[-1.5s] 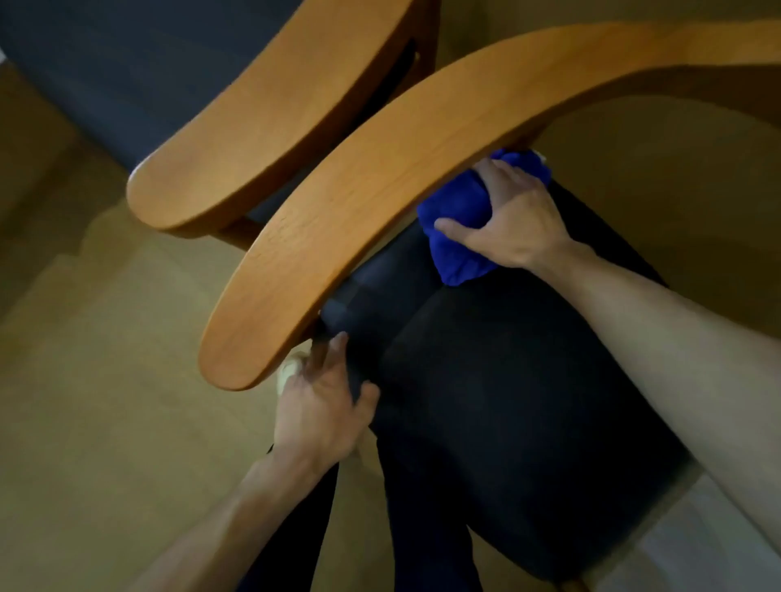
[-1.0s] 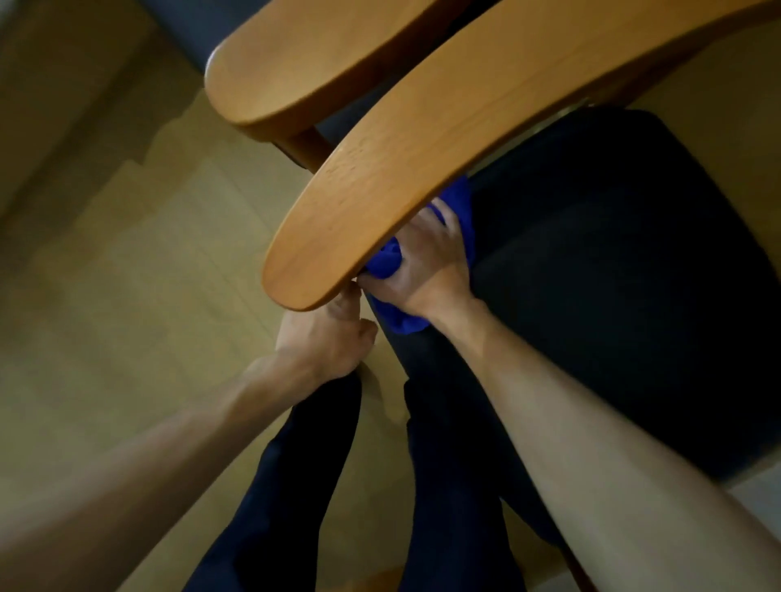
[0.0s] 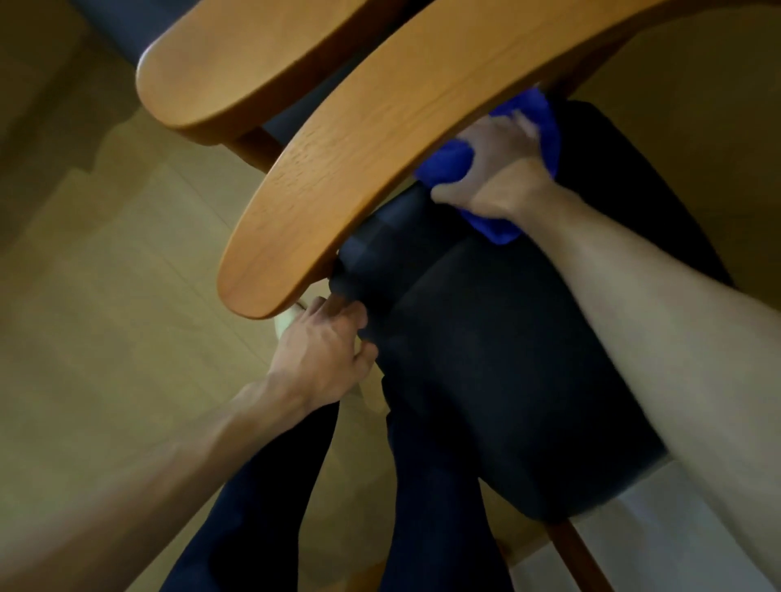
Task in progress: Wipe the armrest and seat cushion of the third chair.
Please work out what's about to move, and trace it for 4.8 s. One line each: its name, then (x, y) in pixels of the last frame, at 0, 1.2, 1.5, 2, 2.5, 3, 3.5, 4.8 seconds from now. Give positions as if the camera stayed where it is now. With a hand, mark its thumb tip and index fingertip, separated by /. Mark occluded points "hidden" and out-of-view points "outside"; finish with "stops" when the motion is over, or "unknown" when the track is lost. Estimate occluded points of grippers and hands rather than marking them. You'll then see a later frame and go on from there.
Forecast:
blue cleaning cloth: (470, 161) (438, 182) (406, 276) (576, 138) (481, 205) (399, 314) (591, 157) (481, 398)
left hand: (372, 339)/(368, 326) (381, 340)/(373, 297) (377, 334)/(366, 298) (423, 329)/(410, 287) (393, 287)/(393, 248) (341, 340)/(357, 315) (415, 291)/(430, 243) (405, 383)/(423, 344)
right hand: (426, 189)/(441, 156) (410, 223)/(414, 199) (424, 355)/(399, 324) (546, 160)/(610, 97) (460, 274)/(475, 222) (391, 371)/(395, 316) (546, 220)/(583, 176) (452, 460)/(462, 406)

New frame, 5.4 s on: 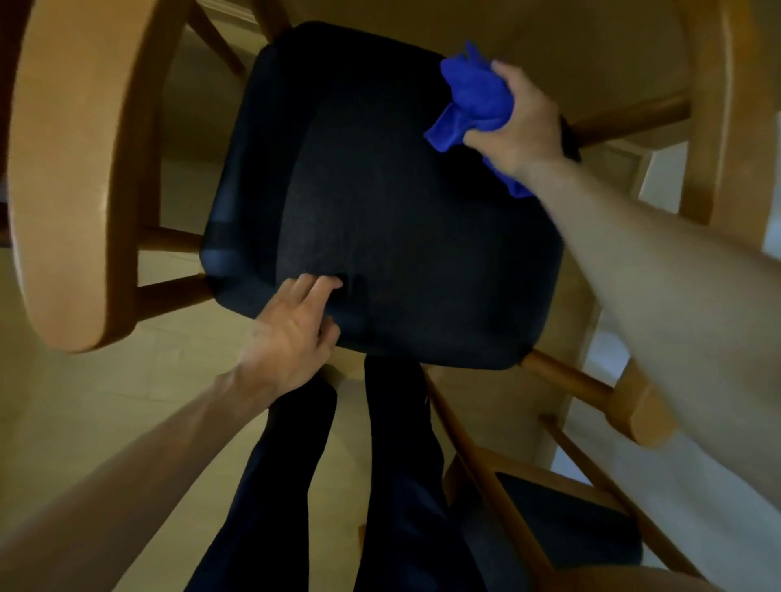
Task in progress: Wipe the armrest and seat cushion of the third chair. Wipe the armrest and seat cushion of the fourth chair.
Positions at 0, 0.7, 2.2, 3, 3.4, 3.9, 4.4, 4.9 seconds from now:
blue cleaning cloth: (476, 107) (476, 241) (506, 321) (596, 315) (662, 324) outside outside (490, 242)
wooden armchair with black seat: (384, 201) (384, 201) (384, 201) (407, 200) (458, 207) (558, 229) (578, 226) (535, 194)
left hand: (331, 322)/(336, 283) (392, 300)/(391, 261) (387, 308)/(404, 259) (158, 248)/(90, 99) (276, 239)/(246, 104) (516, 264)/(525, 157) (570, 303)/(596, 216) (181, 295)/(139, 187)
right hand: (460, 136)/(489, 69) (471, 271)/(482, 229) (480, 364)/(524, 317) (584, 341)/(611, 281) (649, 345)/(684, 293) outside outside (467, 323)/(520, 200)

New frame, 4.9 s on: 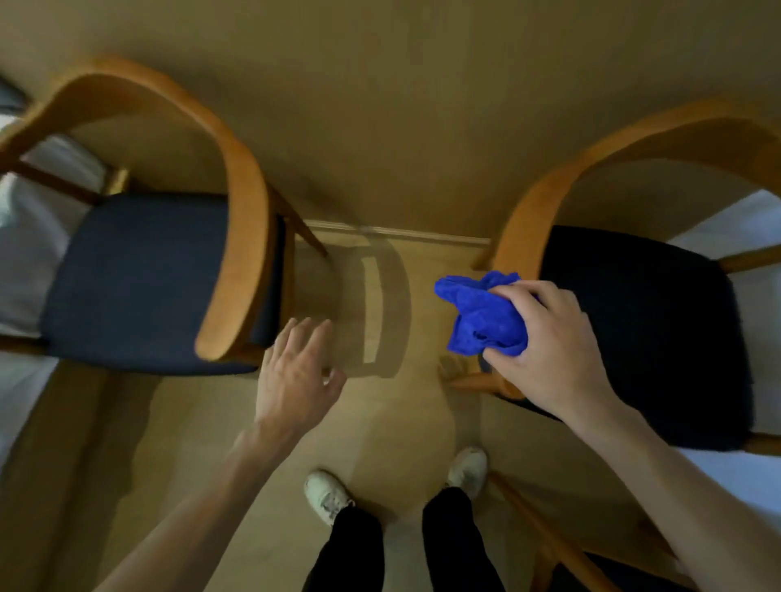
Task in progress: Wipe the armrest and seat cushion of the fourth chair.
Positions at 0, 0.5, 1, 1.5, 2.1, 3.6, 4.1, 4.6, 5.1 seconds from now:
blue cleaning cloth: (484, 315) (189, 307) (56, 247) outside outside outside outside outside outside
left hand: (342, 367)/(327, 319) (73, 367)/(42, 325) (11, 345)/outside outside outside outside outside outside outside
right hand: (483, 353)/(493, 296) (195, 339)/(194, 282) (59, 247)/(61, 210) outside outside outside outside outside outside

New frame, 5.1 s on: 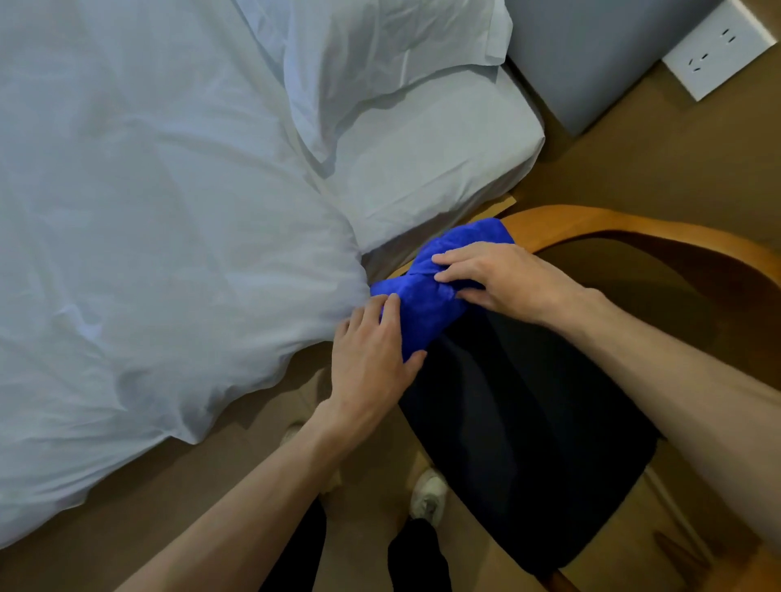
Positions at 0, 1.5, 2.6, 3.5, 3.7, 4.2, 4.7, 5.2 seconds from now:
blue cleaning cloth: (433, 287) (472, 262) (680, 252) (766, 391) (752, 453) outside outside outside
left hand: (423, 348)/(396, 299) (412, 376)/(385, 318) (519, 265)/(519, 208) (658, 351)/(694, 292) (697, 410)/(740, 356) (696, 566)/(750, 523) outside/(704, 560) outside/(722, 560)
right hand: (460, 290)/(433, 267) (409, 361)/(377, 313) (607, 239)/(633, 222) (764, 367)/outside (768, 423)/outside outside outside outside

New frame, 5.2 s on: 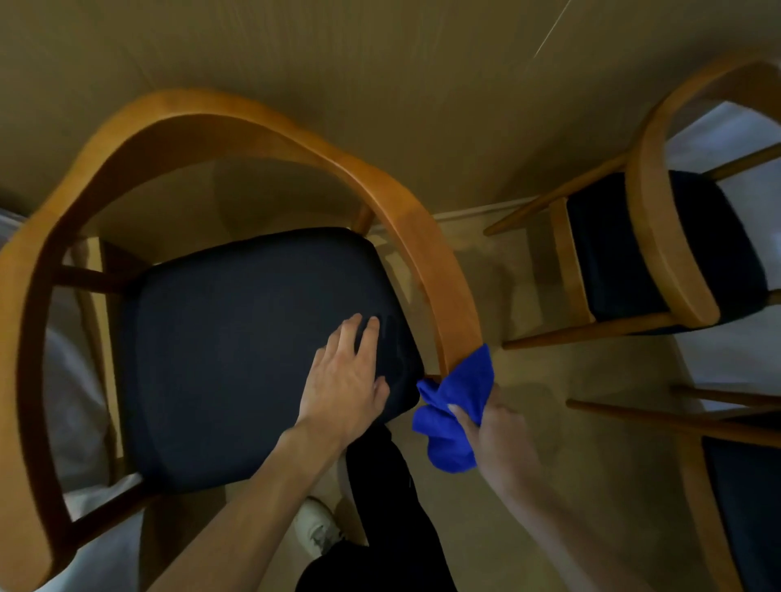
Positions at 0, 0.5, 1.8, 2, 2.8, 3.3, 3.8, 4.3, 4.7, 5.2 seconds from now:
blue cleaning cloth: (455, 406) (443, 362) (341, 186) (276, 154) (77, 173) (6, 284) outside outside outside (101, 172)
left hand: (386, 372)/(374, 311) (377, 361)/(360, 305) (216, 255)/(177, 212) (181, 265)/(139, 219) (28, 389)/outside (8, 497)/outside outside outside outside (20, 271)/outside
right hand: (455, 400)/(480, 403) (431, 355)/(475, 349) (276, 163)/(289, 132) (206, 151)/(209, 109) (69, 270)/(15, 259) (44, 376)/outside (19, 492)/outside (59, 540)/outside (30, 382)/outside (96, 199)/(81, 177)

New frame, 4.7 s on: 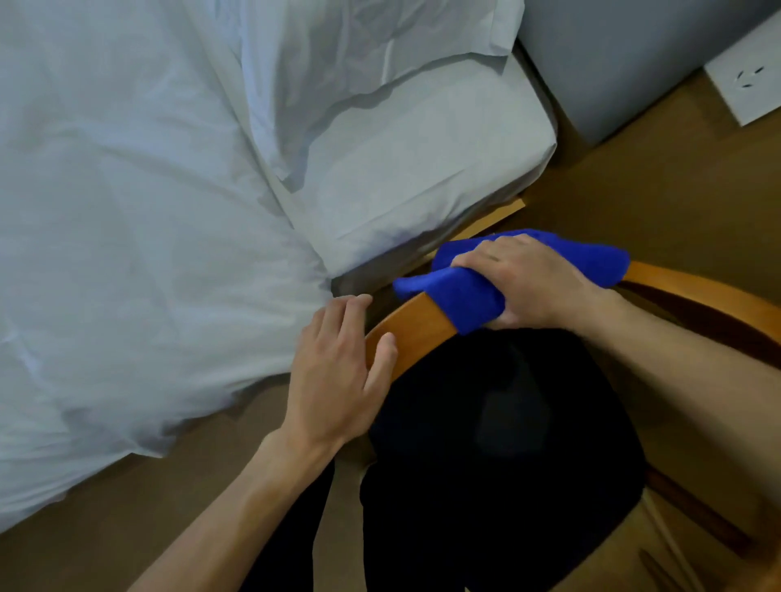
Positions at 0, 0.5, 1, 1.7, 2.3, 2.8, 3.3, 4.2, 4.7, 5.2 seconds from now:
blue cleaning cloth: (500, 278) (695, 305) outside outside outside outside outside outside (596, 478) (550, 500)
left hand: (388, 330)/(373, 303) (629, 344)/(623, 303) outside outside outside (529, 587)/(566, 544) (566, 551)/(621, 483) outside (506, 510)/(517, 508) (518, 489)/(529, 480)
right hand: (476, 324)/(459, 266) (659, 303)/(678, 285) (775, 432)/outside outside outside outside outside outside (535, 574)/(546, 576) (554, 541)/(560, 535)

